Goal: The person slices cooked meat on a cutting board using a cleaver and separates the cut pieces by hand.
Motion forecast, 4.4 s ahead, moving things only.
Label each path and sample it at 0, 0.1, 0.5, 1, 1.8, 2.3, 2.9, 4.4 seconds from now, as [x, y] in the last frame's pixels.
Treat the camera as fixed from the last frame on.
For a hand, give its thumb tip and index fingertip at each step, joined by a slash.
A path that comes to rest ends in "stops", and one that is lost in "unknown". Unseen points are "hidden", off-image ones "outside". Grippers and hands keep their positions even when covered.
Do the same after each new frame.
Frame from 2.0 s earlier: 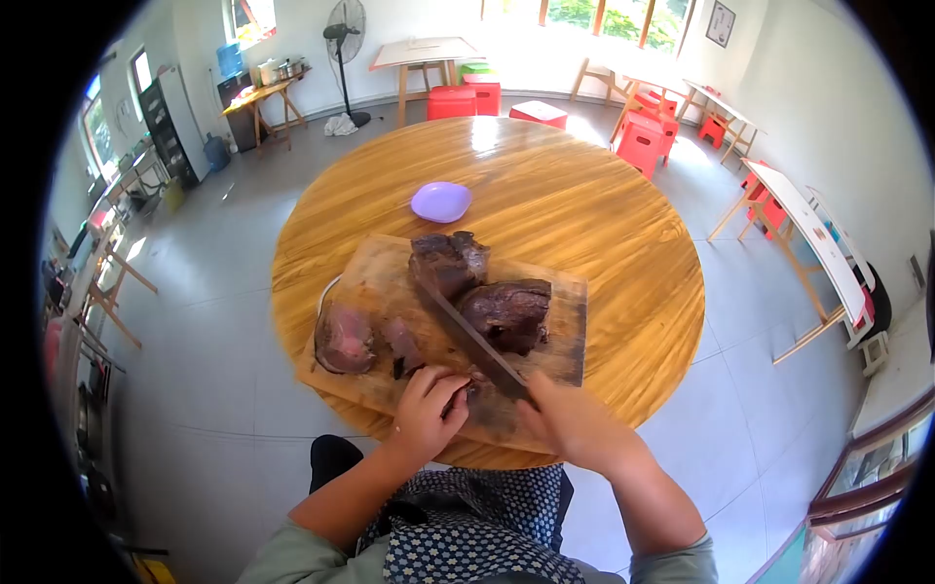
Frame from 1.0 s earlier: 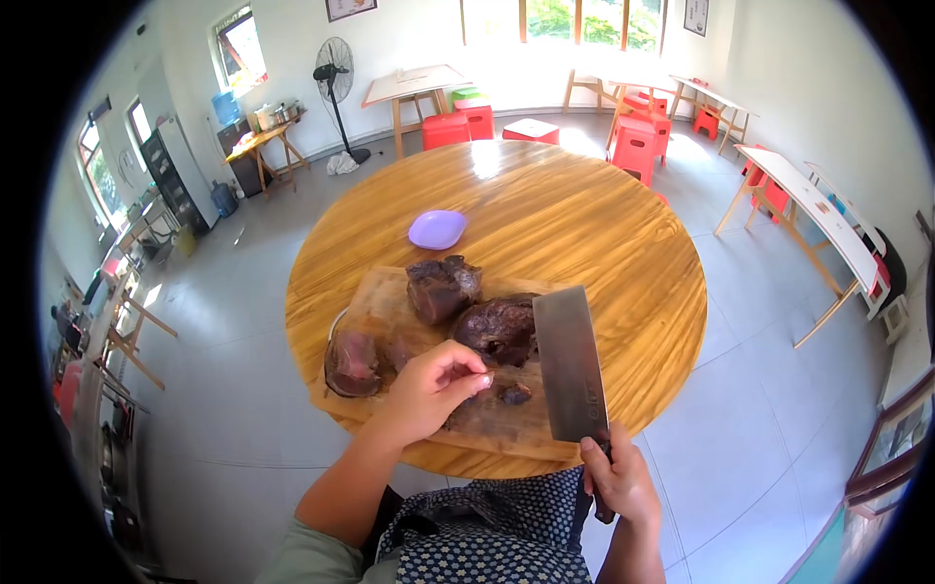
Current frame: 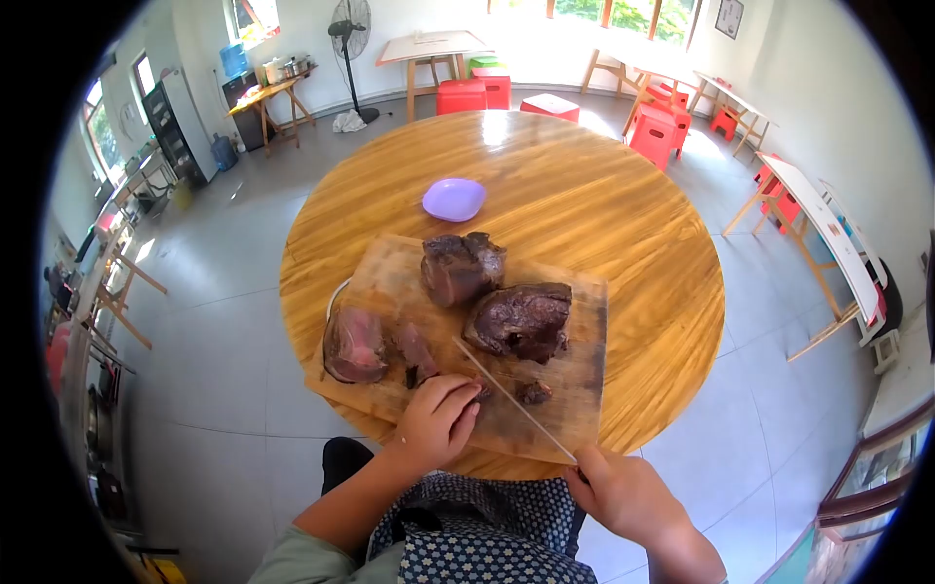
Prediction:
steel cleaver: [523, 409] [513, 412] [509, 408] [508, 403] [506, 409] [503, 398] [497, 394] [493, 404]
right hand: [569, 480]/[586, 470] [564, 480]/[582, 471] [568, 476]/[582, 466] [572, 469]/[579, 459] [583, 473]/[570, 444] [559, 455]/[578, 445] [554, 448]/[569, 443] [553, 475]/[566, 464]

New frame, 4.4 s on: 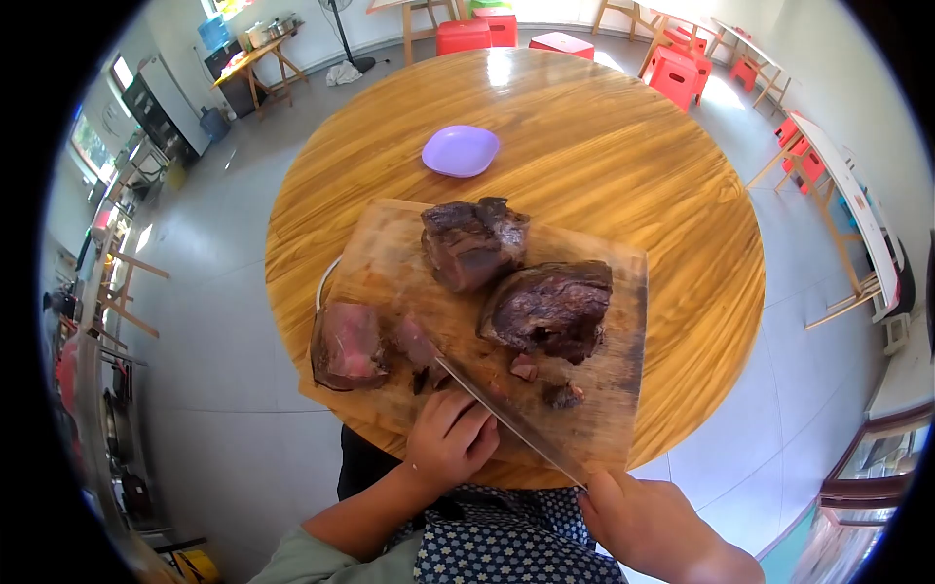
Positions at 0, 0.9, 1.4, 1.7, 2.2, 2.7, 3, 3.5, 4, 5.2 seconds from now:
steel cleaver: [517, 423] [492, 405] [533, 409] [467, 362] [559, 359] [522, 431] [517, 433] [542, 448] [513, 409] [525, 387]
left hand: [488, 419]/[495, 401] [484, 424]/[485, 403] [494, 421]/[490, 400] [488, 430]/[482, 410] [486, 426]/[480, 409] [486, 420]/[485, 403] [486, 420]/[488, 401] [485, 419]/[489, 396] [480, 419]/[480, 397] [487, 433]/[477, 404]
right hand: [586, 509]/[602, 496] [556, 482]/[573, 471] [587, 479]/[602, 469] [518, 421]/[530, 405] [602, 460]/[625, 447] [576, 510]/[602, 502] [587, 508]/[595, 495] [619, 517]/[618, 498] [568, 484]/[592, 473] [574, 470]/[602, 461]

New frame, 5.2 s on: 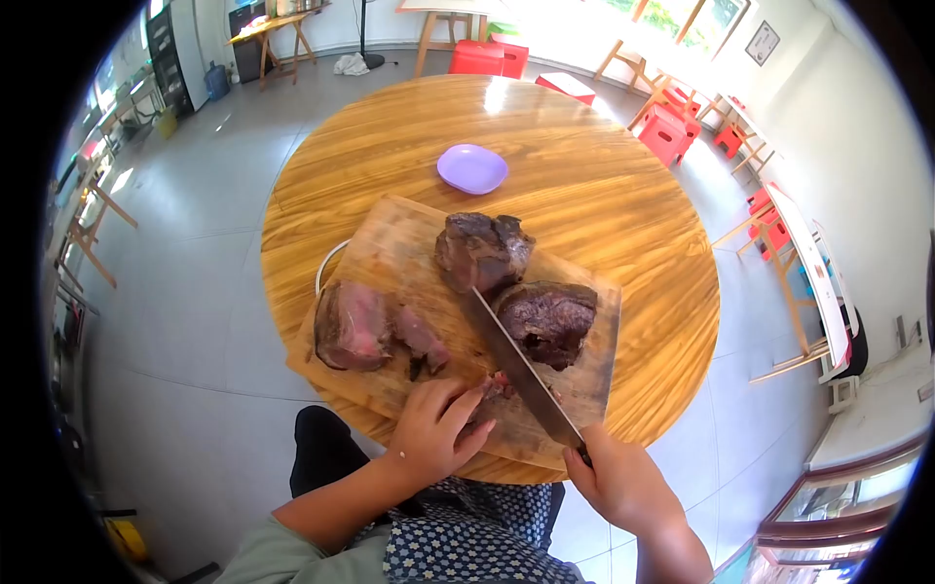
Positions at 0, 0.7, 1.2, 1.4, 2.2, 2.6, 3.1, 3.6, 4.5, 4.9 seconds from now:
steel cleaver: [526, 380] [513, 414] [545, 436] [528, 414] [527, 412] [520, 355] [522, 392] [511, 413] [491, 388] [474, 362]
small dark chunk of meat: [476, 412] [484, 400] [488, 392] [482, 387] [484, 400] [473, 412] [471, 412] [475, 411] stops
right hand: [565, 454]/[588, 448] [577, 481]/[585, 468] [606, 495]/[618, 493] [587, 477]/[600, 472] [575, 476]/[589, 467] [560, 416]/[576, 404] [567, 465]/[588, 456] [568, 483]/[582, 475] [547, 456]/[564, 447] [521, 424]/[541, 416]

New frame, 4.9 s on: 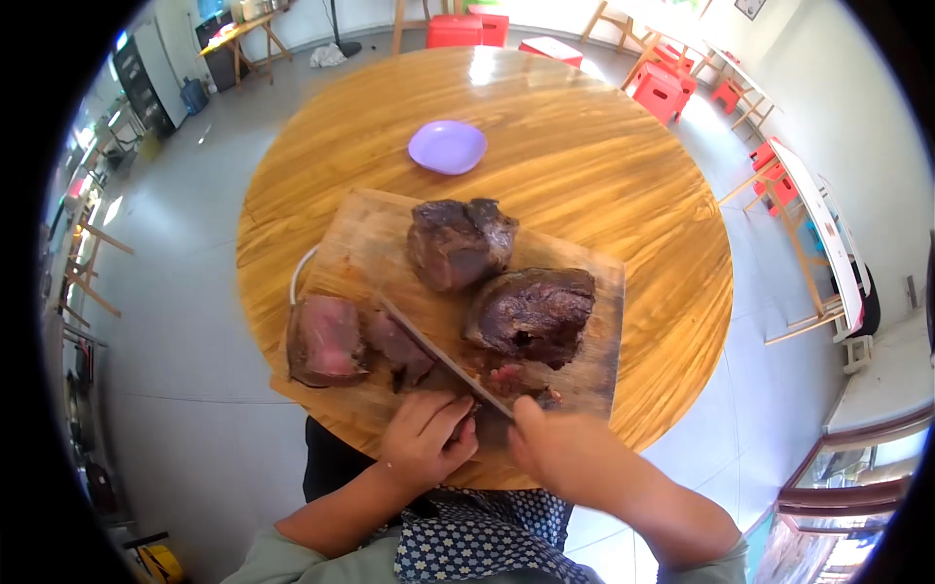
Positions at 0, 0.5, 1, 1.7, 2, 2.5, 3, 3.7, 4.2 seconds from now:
steel cleaver: [456, 371] [501, 387] [490, 424] [485, 416] [482, 410] [478, 373] [497, 414] [506, 442] [464, 412]
narrow strip of pink meat: [399, 346] [399, 346] [399, 346] [392, 342] [384, 334] [373, 301] stops
right hand: [512, 437]/[535, 426] [559, 473]/[586, 466] [553, 501]/[575, 488] [553, 489]/[560, 471] [538, 482]/[557, 468] [525, 432]/[548, 422] [558, 498]/[581, 480] [580, 514]/[583, 498] [539, 478]/[552, 468]

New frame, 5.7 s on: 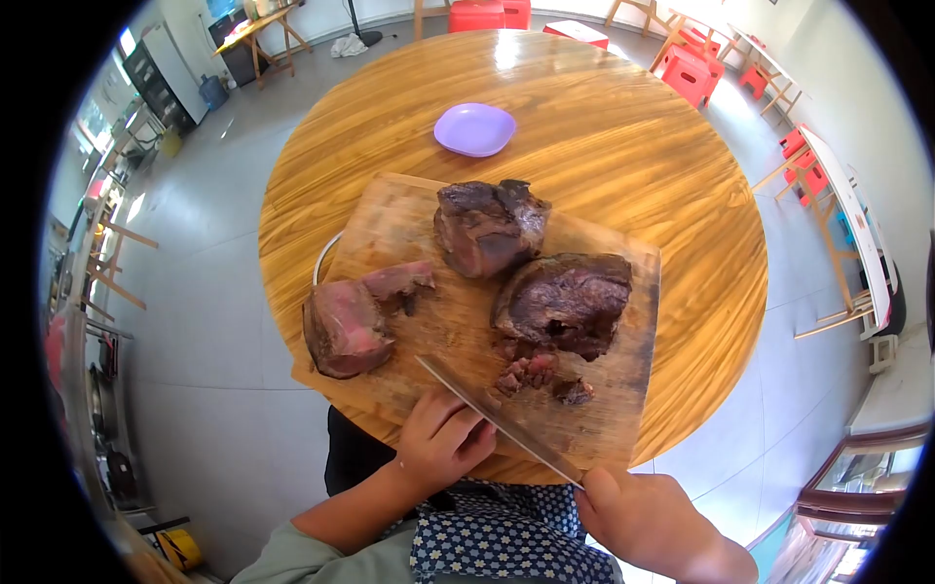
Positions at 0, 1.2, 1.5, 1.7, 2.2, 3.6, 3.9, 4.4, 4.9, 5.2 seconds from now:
steel cleaver: [505, 423] [453, 366] [532, 356] [515, 406] [500, 435] [539, 339] [620, 348] stops
small dark chunk of meat: hidden [477, 420] [472, 433] [472, 427] hidden [458, 420] [485, 411] [499, 412] [465, 484] [465, 484]
left hand: [485, 424]/[488, 405] [483, 421]/[478, 404] [484, 429]/[481, 412] [483, 427]/[483, 411] [482, 428]/[484, 410] [480, 418]/[464, 395] [483, 415]/[489, 396] [491, 412]/[499, 405] [486, 520]/[451, 511] unknown
right hand: [578, 507]/[601, 497] [522, 440]/[545, 427] [590, 454]/[617, 440] [584, 490]/[608, 481] [583, 510]/[594, 495] [593, 437]/[596, 420] [617, 430]/[608, 413] stops

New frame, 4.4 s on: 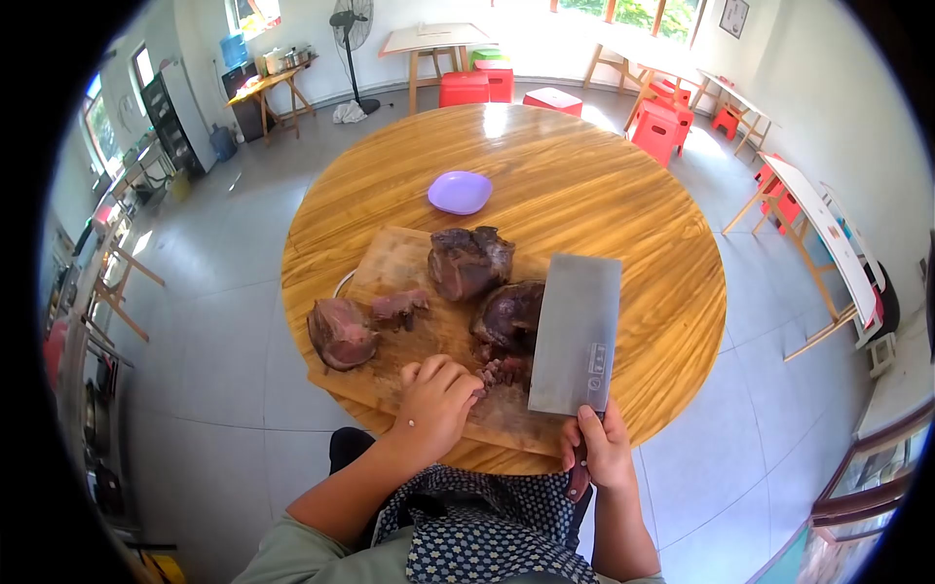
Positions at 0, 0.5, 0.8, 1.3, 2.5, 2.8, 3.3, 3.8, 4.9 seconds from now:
steel cleaver: [576, 345] [576, 343] [573, 342] [572, 340] [568, 342] [504, 379] [486, 409] stops
small dark chunk of meat: [476, 393] [441, 385] [441, 385] [449, 386] [446, 386] [446, 393] hidden hidden [451, 379]
left hand: [472, 399]/[477, 389] [458, 438]/[432, 417] outside [456, 408]/[441, 376] [454, 397]/[444, 377] stops
right hand: [584, 407]/[576, 401] [583, 407]/[578, 400] [581, 408]/[576, 400] [579, 405]/[574, 395] [579, 409]/[573, 393] [552, 458]/[565, 442] [547, 466]/[560, 454] [556, 471]/[569, 462] [543, 460]/[551, 448]

